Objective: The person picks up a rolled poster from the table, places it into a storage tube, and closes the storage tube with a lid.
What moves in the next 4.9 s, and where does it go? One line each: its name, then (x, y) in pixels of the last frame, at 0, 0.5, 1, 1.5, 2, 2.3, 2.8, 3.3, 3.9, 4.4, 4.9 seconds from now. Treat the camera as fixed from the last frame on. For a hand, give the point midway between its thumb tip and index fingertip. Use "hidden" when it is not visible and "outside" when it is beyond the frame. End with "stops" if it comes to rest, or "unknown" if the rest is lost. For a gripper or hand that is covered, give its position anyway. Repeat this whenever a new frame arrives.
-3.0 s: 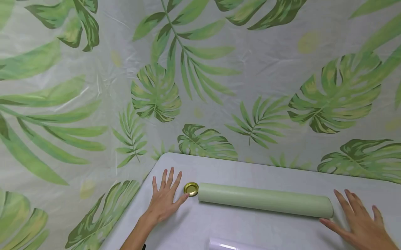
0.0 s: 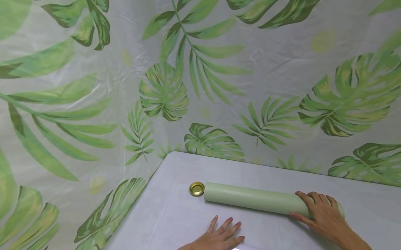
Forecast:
light green storage tube: (271, 201) (271, 200) (272, 200) (271, 200) (272, 199) (271, 199) (271, 199) (279, 202) (295, 198) (301, 198) (297, 197)
rolled white poster: (251, 248) (251, 248) (259, 249) (268, 247) (275, 246) (266, 241) (236, 215) (217, 200) (200, 189) (188, 184) (188, 185)
left hand: (242, 244) (242, 248) (245, 246) (245, 242) (241, 235) (234, 230) (211, 212) (196, 200) (181, 190) (170, 186) (170, 186)
right hand: (295, 203) (294, 203) (294, 204) (294, 204) (294, 203) (294, 203) (294, 203) (301, 206) (327, 204) (339, 205) (336, 206)

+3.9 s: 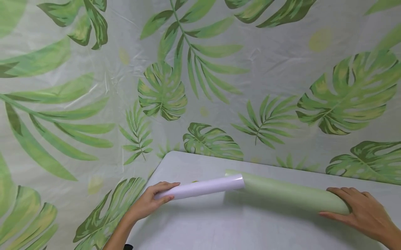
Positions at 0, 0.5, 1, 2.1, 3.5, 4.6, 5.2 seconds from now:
light green storage tube: (293, 197) (299, 196) (295, 195) (283, 198) (272, 200) stops
rolled white poster: (199, 188) (187, 183) (187, 184) (202, 190) (198, 194) (195, 192) (198, 189)
left hand: (180, 190) (169, 185) (169, 185) (186, 188) (202, 191) (200, 186) (188, 185)
right hand: (325, 202) (336, 203) (333, 204) (320, 204) (308, 204) stops

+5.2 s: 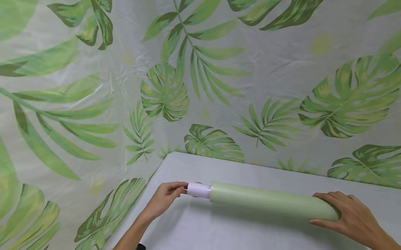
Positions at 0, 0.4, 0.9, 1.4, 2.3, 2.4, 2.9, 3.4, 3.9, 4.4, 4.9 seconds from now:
light green storage tube: (276, 202) (277, 202) (274, 203) (274, 203) (270, 206) (270, 206) (270, 207) (273, 207) stops
left hand: (190, 186) (192, 186) (197, 186) (200, 189) (207, 194) (208, 194) (208, 197) (201, 191) (196, 190) (200, 188) (204, 187)

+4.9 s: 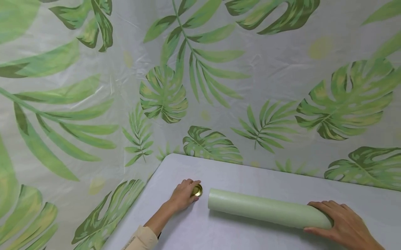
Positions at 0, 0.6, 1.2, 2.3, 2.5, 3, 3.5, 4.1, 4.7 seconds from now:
round gold lid: (196, 190) (195, 186) (203, 195) (206, 196) (206, 195) (205, 196) (206, 197) (205, 201) (204, 202)
left hand: (202, 189) (200, 186) (206, 192) (210, 192) (210, 191) (210, 192) (211, 193) (209, 196) (209, 197)
right hand: (307, 216) (308, 216) (305, 215) (304, 214) (303, 212) (302, 212) (298, 216) (295, 216) (296, 218)

